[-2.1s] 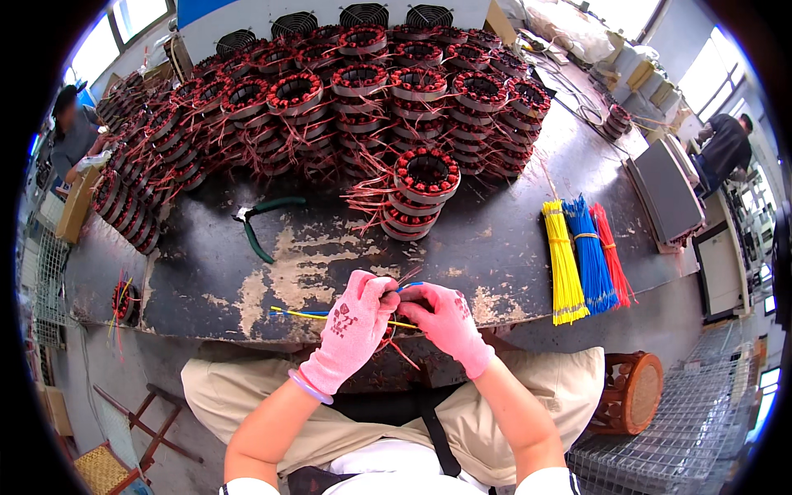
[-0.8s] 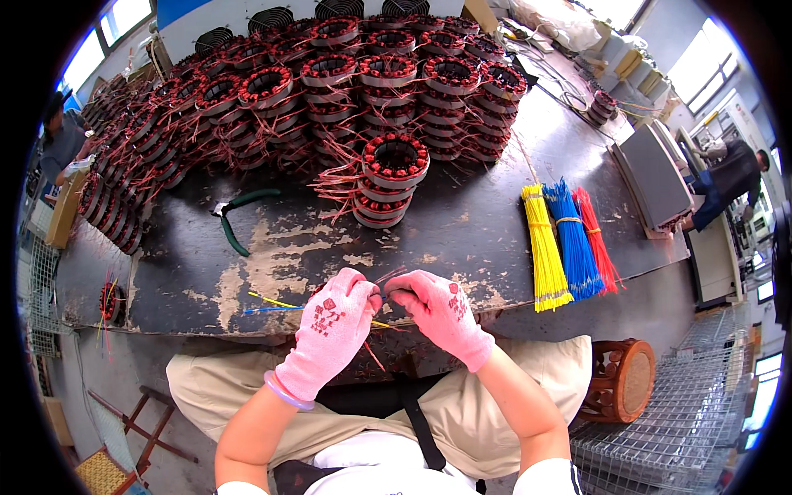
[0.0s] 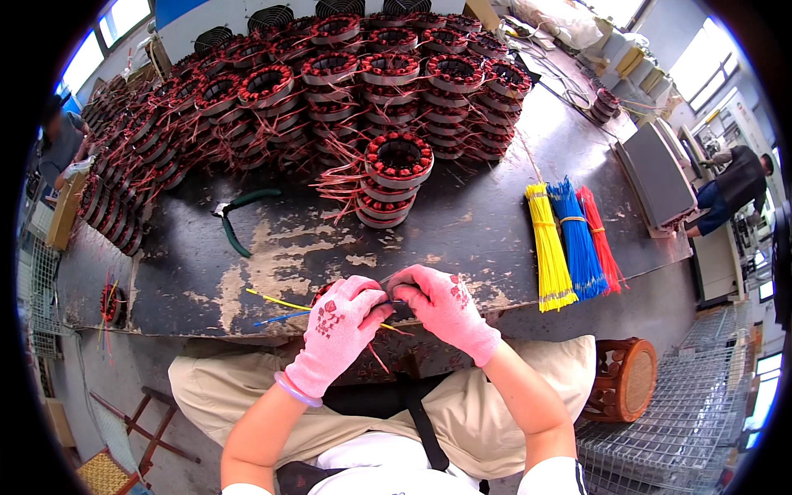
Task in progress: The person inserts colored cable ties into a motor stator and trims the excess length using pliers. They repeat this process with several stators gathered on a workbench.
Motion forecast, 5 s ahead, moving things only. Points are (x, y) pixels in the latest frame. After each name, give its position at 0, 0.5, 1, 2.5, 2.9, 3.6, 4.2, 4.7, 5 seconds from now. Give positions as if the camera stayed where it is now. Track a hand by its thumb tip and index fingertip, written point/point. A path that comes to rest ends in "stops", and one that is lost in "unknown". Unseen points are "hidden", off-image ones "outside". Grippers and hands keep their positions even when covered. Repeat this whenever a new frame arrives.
yellow wire tie: (295, 306) (297, 307) (296, 305) (298, 306) (301, 304) (302, 301) stops
right hand: (399, 293)/(393, 282) (402, 306)/(394, 294) (404, 305)/(397, 297) (403, 315)/(396, 285) (410, 311)/(404, 299) (405, 311)/(409, 300) (402, 315)/(408, 308) (408, 312)/(405, 321) (411, 322)/(410, 303)

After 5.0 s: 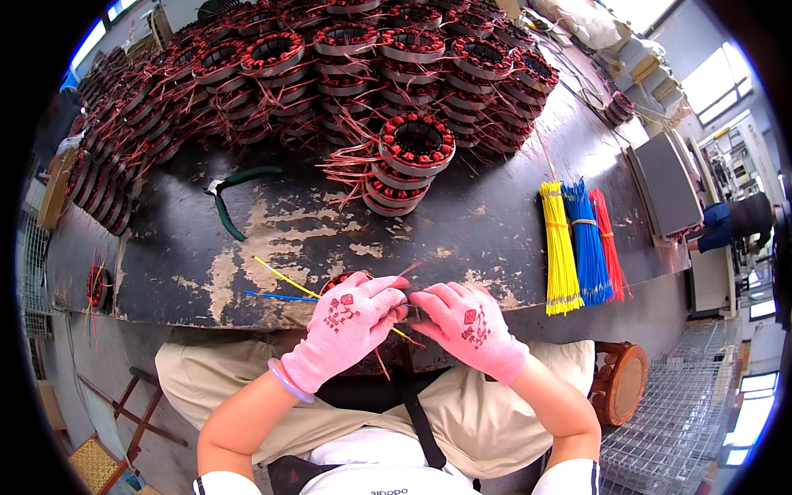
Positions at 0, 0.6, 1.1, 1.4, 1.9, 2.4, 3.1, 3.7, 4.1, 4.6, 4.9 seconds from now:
red-wound motor stator: (346, 295) (340, 290) (339, 292) (339, 291) (341, 294) (356, 307) (347, 308) (354, 305) (354, 305) (352, 314) (358, 311)
blue wire tie: (292, 298) (286, 290) (285, 290) (284, 290) (282, 292) (382, 302) (368, 301) (283, 315) (283, 315) (367, 315) (285, 302)
red wire tie: hidden hidden hidden hidden hidden hidden (609, 279) (285, 305) (273, 329) (247, 336) (283, 335)
yellow wire tie: (309, 292) (302, 285) (301, 286) (302, 285) (301, 289) (293, 285) (293, 287) (327, 324) (327, 324) (363, 333) (297, 293)
left hand: (394, 315)/(400, 302) (381, 312)/(389, 304) (382, 316)/(390, 306) (385, 318)/(390, 307) (390, 310)/(393, 297) (360, 286)/(373, 267) (349, 284)/(360, 267) (437, 353)/(466, 339) (378, 346)/(404, 333) (342, 295)/(352, 274) (359, 276)/(367, 253)
right hand: (417, 319)/(418, 300) (417, 321)/(425, 297) (412, 315)/(416, 306) (408, 307)/(403, 318) (414, 317)/(397, 292) (414, 314)/(399, 291) (617, 294)/(620, 296) (468, 363)/(458, 349) (435, 345)/(416, 353) (417, 294)/(416, 280) (383, 285)/(378, 279)

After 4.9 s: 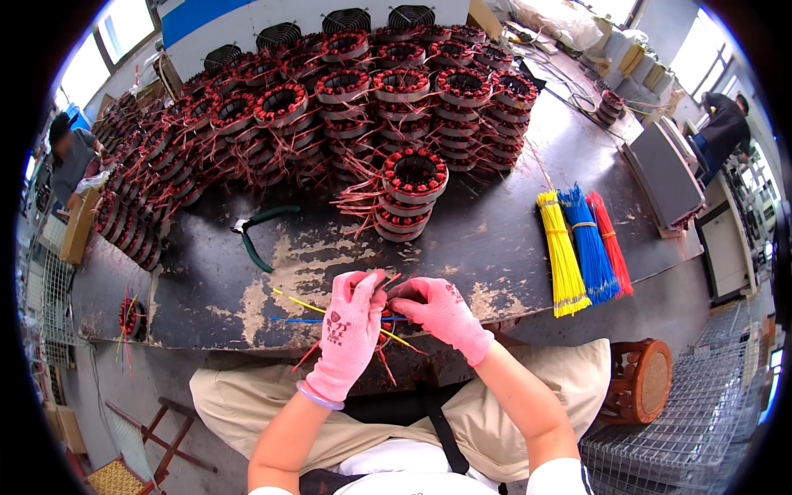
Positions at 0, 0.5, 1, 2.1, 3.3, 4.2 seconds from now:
blue wire tie: (309, 321) (310, 308) (312, 311) (312, 304) (317, 302) (318, 302)
red wire tie: (309, 354) (303, 343) (307, 339) (311, 327) stops
yellow wire tie: (318, 309) (319, 298) (325, 301) (326, 295) (333, 296) (335, 297)
left hand: (374, 297)/(379, 276) (386, 312)/(390, 302) (396, 318)/(399, 307) (405, 323)/(406, 312) (407, 326)/(409, 316) (406, 327)/(409, 318)
right hand: (396, 304)/(393, 300) (420, 313)/(419, 303) (416, 304)/(412, 297) (424, 324)/(421, 306) (423, 313)/(428, 316) (423, 326)/(428, 319)

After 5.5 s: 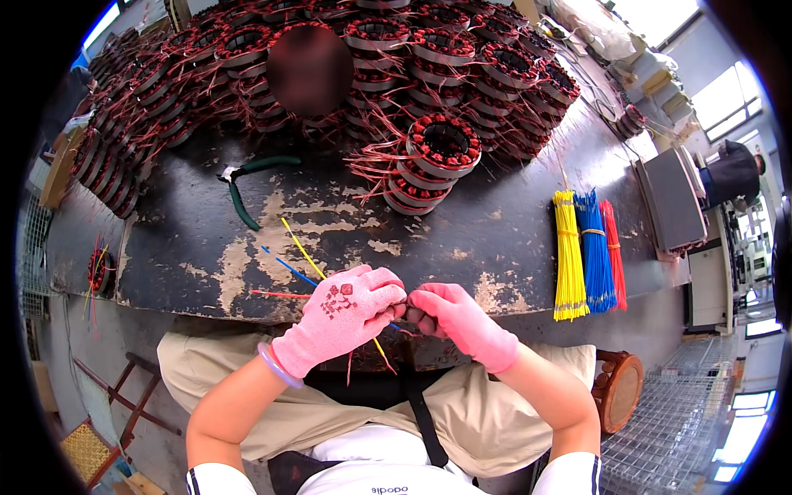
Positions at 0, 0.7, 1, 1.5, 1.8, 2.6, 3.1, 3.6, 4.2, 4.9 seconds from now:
red-wound motor stator: hidden hidden (350, 304) (368, 298) (377, 295) (294, 265) (295, 267) (294, 265) (289, 261) (286, 262)
blue wire tie: (297, 272) (296, 275) (368, 310) (295, 277) (310, 280) (303, 263) (302, 266) (301, 265) (298, 254) (297, 253)
red wire tie: (290, 295) (284, 296) (370, 300) hidden hidden (308, 251) (306, 254) (305, 253) (294, 246) (290, 246)
yellow wire tie: (317, 270) (314, 270) (350, 306) (311, 258) (323, 257) (297, 266) (296, 269) (296, 268) (290, 260) (286, 261)
green-handled cutting pliers: (240, 179) (240, 179) (240, 179) (247, 175) (254, 174) (390, 293) (389, 287) (386, 280) (382, 267) (383, 277)
left hand: (392, 313)/(397, 302) (376, 304)/(387, 285) (334, 349)/(362, 276) (389, 326)/(374, 254) (390, 325)/(374, 258) (300, 303)/(299, 234) (301, 309)/(296, 235) (299, 307)/(295, 235) (303, 301)/(282, 231) (297, 296)/(280, 231)
right hand: (410, 300)/(405, 304) (419, 313)/(400, 296) (426, 295)/(411, 272) (248, 217)/(290, 153) (258, 196)/(286, 159) (399, 300)/(383, 315) (393, 290)/(383, 312) (389, 285)/(381, 304) (384, 267)/(378, 289) (386, 279)/(379, 301)

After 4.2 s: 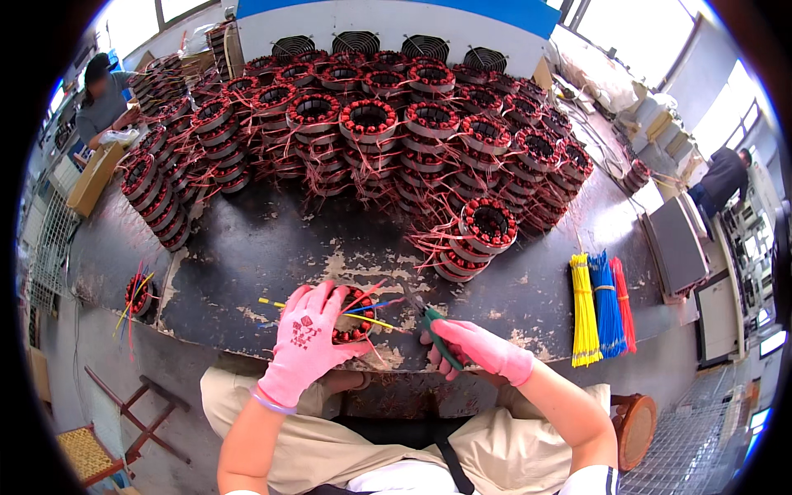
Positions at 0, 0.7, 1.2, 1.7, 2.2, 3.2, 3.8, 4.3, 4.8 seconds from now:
red-wound motor stator: (348, 314) (345, 315) (346, 314) (348, 315) (348, 315) (340, 313) (298, 312) (231, 309) (121, 288)
blue wire tie: (359, 309) (357, 308) (355, 307) (356, 298) (358, 297) (341, 290) (312, 293) (244, 293) (120, 275)
red wire tie: (356, 302) (352, 302) (347, 305) (346, 302) (346, 298) (349, 371) (293, 324) (224, 290) (129, 329)
yellow wire tie: (349, 314) (345, 314) (345, 314) (350, 311) (350, 311) (342, 307) (299, 310) (224, 309) (116, 288)
green-handled cutting pliers: (433, 324) (434, 332) (429, 327) (431, 336) (426, 330) (421, 332) (390, 308) (293, 247) (287, 250)
left hand: (357, 351)/(344, 288) (352, 346)/(341, 287) (358, 343)/(336, 287) (364, 340)/(330, 293) (363, 343)/(336, 282) (367, 329)/(320, 291) (315, 337)/(286, 280) (263, 331)/(228, 277) (143, 302)/(114, 264)
right hand: (435, 324)/(424, 343) (436, 334)/(425, 353) (432, 326)/(421, 346) (435, 339)/(420, 356) (431, 332)/(418, 351) (426, 331)/(413, 355) (401, 315)/(403, 296) (327, 230)/(324, 219) (345, 368)/(333, 352)

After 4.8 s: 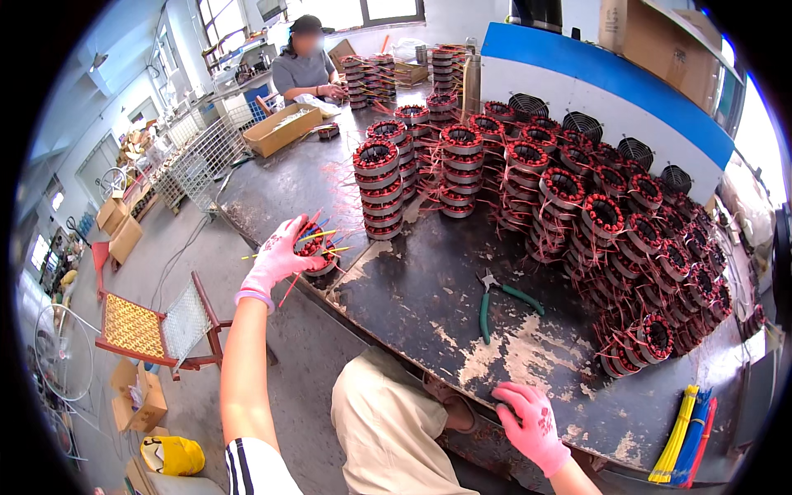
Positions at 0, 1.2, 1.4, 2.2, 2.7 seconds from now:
red-wound motor stator: (307, 241) (320, 246) (317, 251) (362, 275) (362, 275)
red wire tie: (295, 280) (320, 230) (323, 236) (345, 280) (345, 280)
yellow wire tie: (304, 239) (319, 240) (316, 243) (350, 279) (350, 279)
red-wound motor stator: (655, 337) (655, 337) (655, 337) (648, 332) (623, 391)
left hand: (320, 265)/(301, 215) (326, 271)/(314, 219) (316, 273)/(308, 222) (513, 421)/(538, 382) (551, 454)/(576, 438)
right hand: (499, 411)/(498, 394) (509, 425)/(509, 406) (496, 445)/(498, 410) (634, 359)/(647, 334) (586, 420)/(606, 404)

